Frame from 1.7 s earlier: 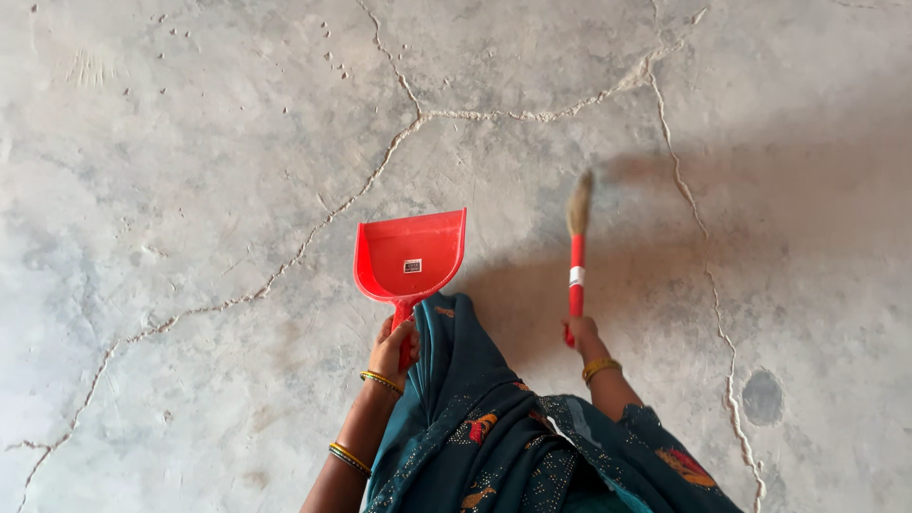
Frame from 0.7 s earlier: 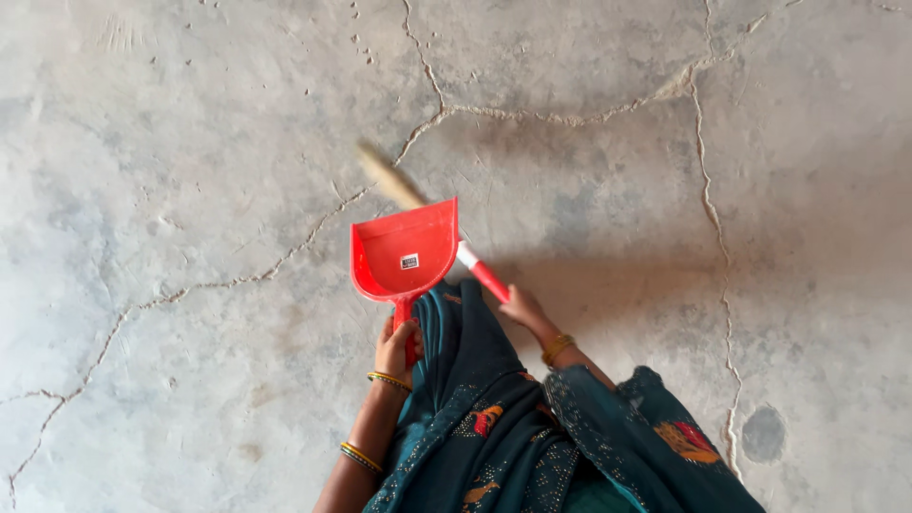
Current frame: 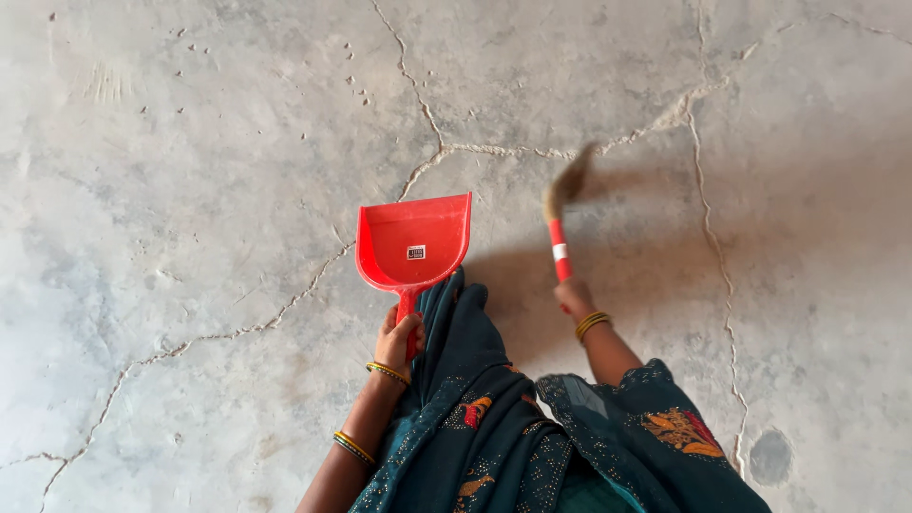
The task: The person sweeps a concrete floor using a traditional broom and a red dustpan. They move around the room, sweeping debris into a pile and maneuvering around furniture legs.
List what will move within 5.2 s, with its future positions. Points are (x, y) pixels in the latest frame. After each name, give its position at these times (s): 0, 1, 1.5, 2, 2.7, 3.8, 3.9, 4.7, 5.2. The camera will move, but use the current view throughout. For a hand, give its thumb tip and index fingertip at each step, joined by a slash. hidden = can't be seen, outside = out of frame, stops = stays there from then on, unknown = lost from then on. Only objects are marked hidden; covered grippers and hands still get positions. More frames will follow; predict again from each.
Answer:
red plastic dustpan: (415, 248) (413, 191) (462, 146) (505, 88) (516, 85) (612, 33) (615, 26) outside outside
grass broom with red handle: (556, 232) (525, 174) (588, 164) (524, 147) (695, 99) (624, 97) (650, 84) (613, 41) (599, 13)
left hand: (416, 317)/(416, 306) (412, 253)/(411, 248) (459, 203)/(456, 202) (501, 149)/(498, 148) (517, 141)/(514, 143) (592, 90)/(591, 90) (595, 83)/(593, 84) outside/(578, 2) outside
right hand: (555, 286)/(558, 289) (551, 263)/(563, 253) (588, 224)/(592, 229) (568, 175)/(570, 167) (655, 142)/(664, 153) (634, 176)/(644, 173) (648, 174)/(660, 174) (629, 98)/(624, 109) (636, 79)/(642, 72)

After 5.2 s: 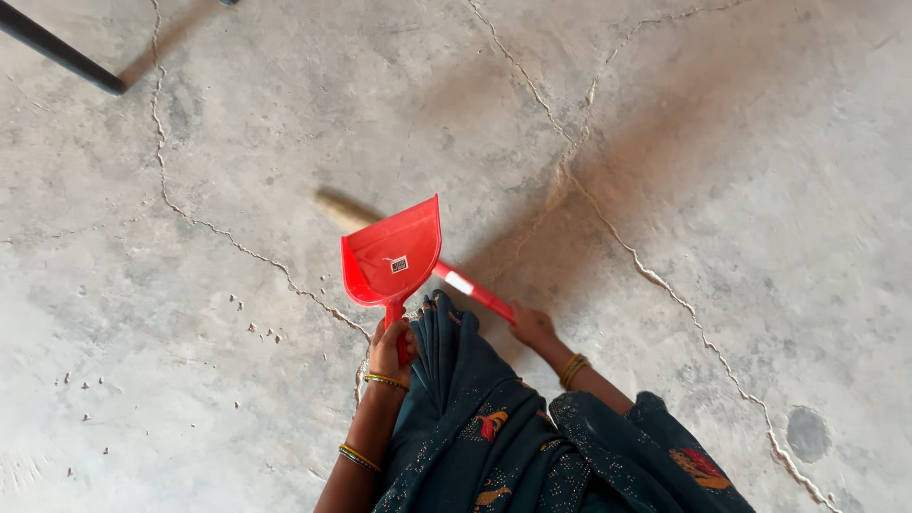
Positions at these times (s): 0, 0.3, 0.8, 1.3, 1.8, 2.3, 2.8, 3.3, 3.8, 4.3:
red plastic dustpan: (393, 259) (380, 259) (359, 265) (350, 251) (368, 188) (373, 131) (371, 102) (337, 100) (271, 81) (252, 63)
grass broom with red handle: (442, 271) (535, 202) (479, 202) (408, 268) (528, 136) (481, 123) (421, 112) (534, 29) (383, 66) (323, 51)
left hand: (402, 322)/(404, 317) (390, 319)/(391, 316) (377, 324)/(376, 323) (371, 310)/(370, 307) (387, 246)/(386, 246) (397, 183)/(395, 184) (400, 157)/(399, 157) (369, 148)/(368, 149) (312, 123)/(310, 124) (292, 105)/(290, 105)
right hand: (507, 321)/(510, 306) (542, 275)/(556, 273) (505, 253)/(510, 252) (463, 280)/(459, 272) (533, 204)/(544, 205) (517, 167)/(519, 169) (496, 141)/(493, 128) (542, 83)/(551, 89) (441, 97)/(437, 90) (432, 65)/(428, 57)

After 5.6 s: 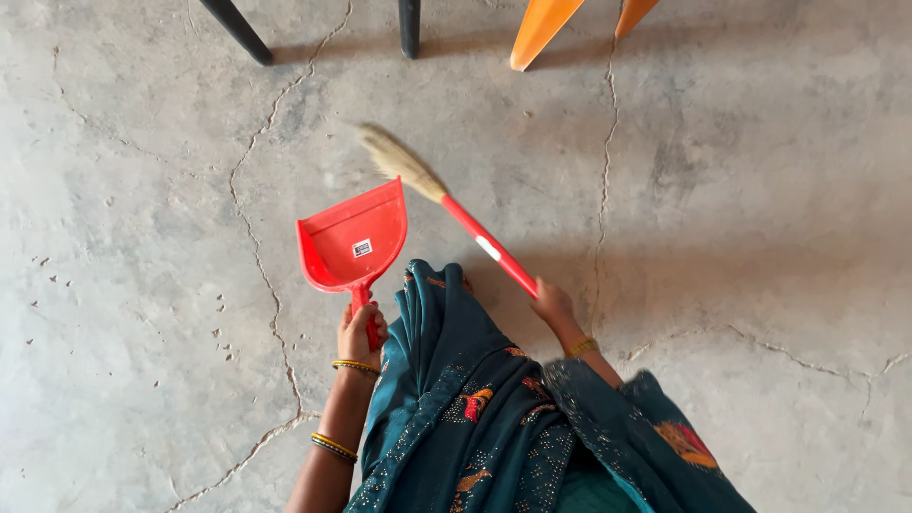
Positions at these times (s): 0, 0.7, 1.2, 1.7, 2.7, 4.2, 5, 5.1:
red plastic dustpan: (356, 244) (395, 230) (355, 256) (271, 275) (258, 342) (275, 425) (241, 457) (236, 458)
grass broom with red handle: (456, 211) (569, 186) (420, 172) (406, 146) (288, 210) (264, 251) (244, 324) (224, 317)
left hand: (372, 307)/(370, 297) (416, 289)/(414, 285) (394, 308)/(391, 303) (320, 322)/(319, 318) (315, 375)/(312, 370) (336, 430)/(336, 426) (303, 456)/(300, 451) (296, 458)/(294, 454)
right hand: (526, 296)/(533, 279) (573, 249)/(576, 252) (468, 223)/(473, 221) (451, 213)/(458, 210) (392, 238)/(394, 228) (363, 265)/(365, 261) (322, 334)/(325, 331) (309, 323)/(312, 319)

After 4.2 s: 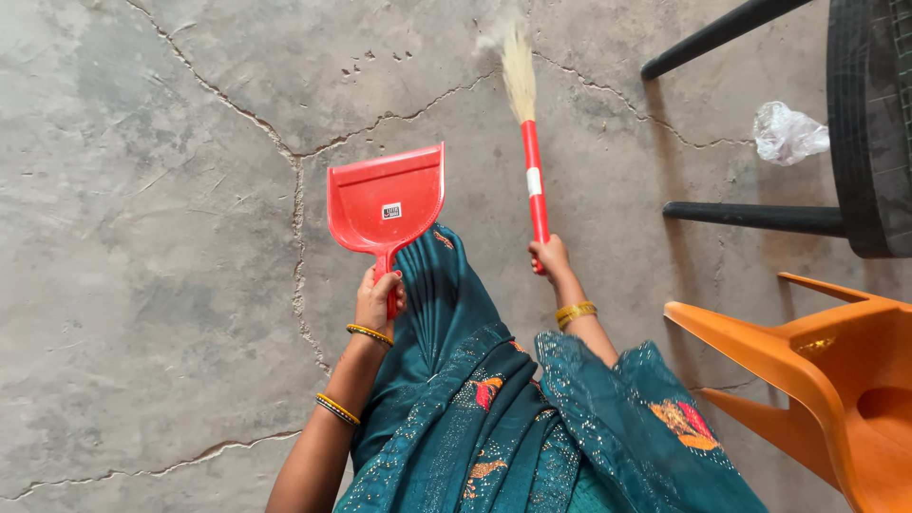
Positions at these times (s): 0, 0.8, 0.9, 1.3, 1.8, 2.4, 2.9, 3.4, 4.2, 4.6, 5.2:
red plastic dustpan: (386, 207) (343, 174) (340, 169) (346, 144) (328, 132) (340, 127) (374, 87) (411, 40) (450, 9) outside outside
grass broom with red handle: (530, 144) (448, 130) (456, 111) (519, 160) (404, 81) (566, 154) (488, 61) (584, 48) outside (615, 20) outside
left hand: (395, 273)/(394, 268) (360, 242)/(357, 234) (357, 235)/(354, 228) (357, 211)/(356, 207) (344, 203)/(343, 195) (353, 195)/(352, 190) (395, 154)/(391, 152) (437, 106)/(431, 104) (478, 77)/(472, 78) (487, 63)/(480, 62) (511, 12)/(504, 16)
right hand: (529, 244)/(533, 245) (450, 212)/(453, 214) (461, 199)/(465, 200) (492, 233)/(494, 235) (433, 181)/(436, 183) (529, 202)/(535, 206) (495, 140)/(498, 140) (584, 144)/(588, 143) (573, 72)/(578, 72) (587, 76)/(593, 78) (612, 14)/(617, 19)

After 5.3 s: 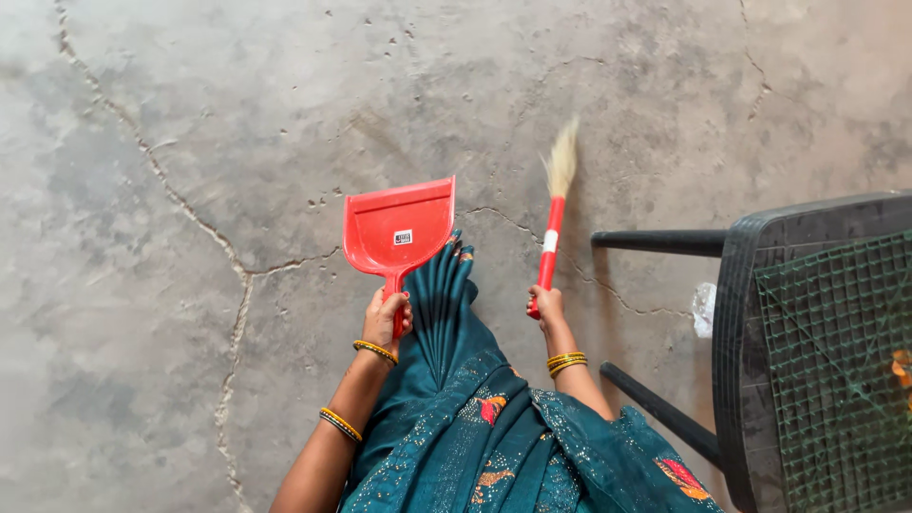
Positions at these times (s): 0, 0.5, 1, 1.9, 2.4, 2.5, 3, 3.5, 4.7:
red plastic dustpan: (399, 234) (422, 142) (445, 84) (540, 21) (513, 45) (507, 55) (452, 149) (427, 241) (405, 246)
grass broom with red handle: (556, 214) (541, 158) (577, 92) (581, 28) (576, 60) (550, 50) (518, 73) (463, 99) (415, 86)
left hand: (404, 295)/(402, 289) (419, 204)/(418, 199) (443, 146)/(440, 145) (550, 80)/(542, 80) (543, 98)/(535, 97) (540, 107)/(532, 107) (498, 190)/(489, 190) (477, 274)/(470, 272) (467, 262)/(458, 263)
right hand: (527, 282)/(530, 286) (531, 227)/(532, 227) (566, 194)/(578, 195) (604, 111)/(609, 108) (594, 128)/(600, 125) (573, 120)/(580, 115) (552, 146)/(558, 146) (520, 165)/(534, 155) (493, 110)/(507, 104)

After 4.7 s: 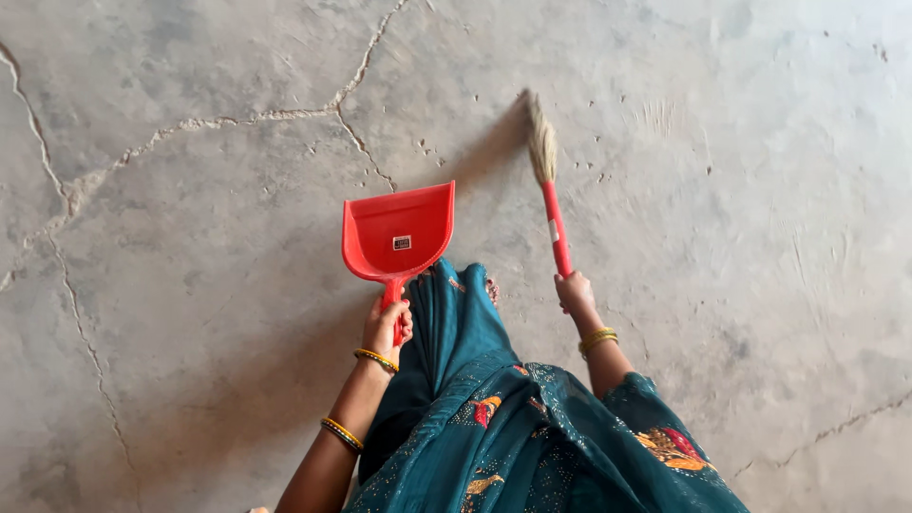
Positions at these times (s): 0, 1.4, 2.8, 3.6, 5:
red plastic dustpan: (399, 239) (456, 228) (356, 234) (386, 196) (495, 15)
grass broom with red handle: (550, 198) (522, 259) (424, 232) (450, 151) (555, 144)
left hand: (404, 301)/(402, 294) (461, 287)/(456, 280) (378, 288)/(374, 282) (391, 252)/(390, 247) (473, 74)/(471, 74)
right hand: (556, 275)/(567, 285) (572, 322)/(589, 320) (481, 267)/(464, 260) (492, 228)/(485, 215) (583, 217)/(573, 205)

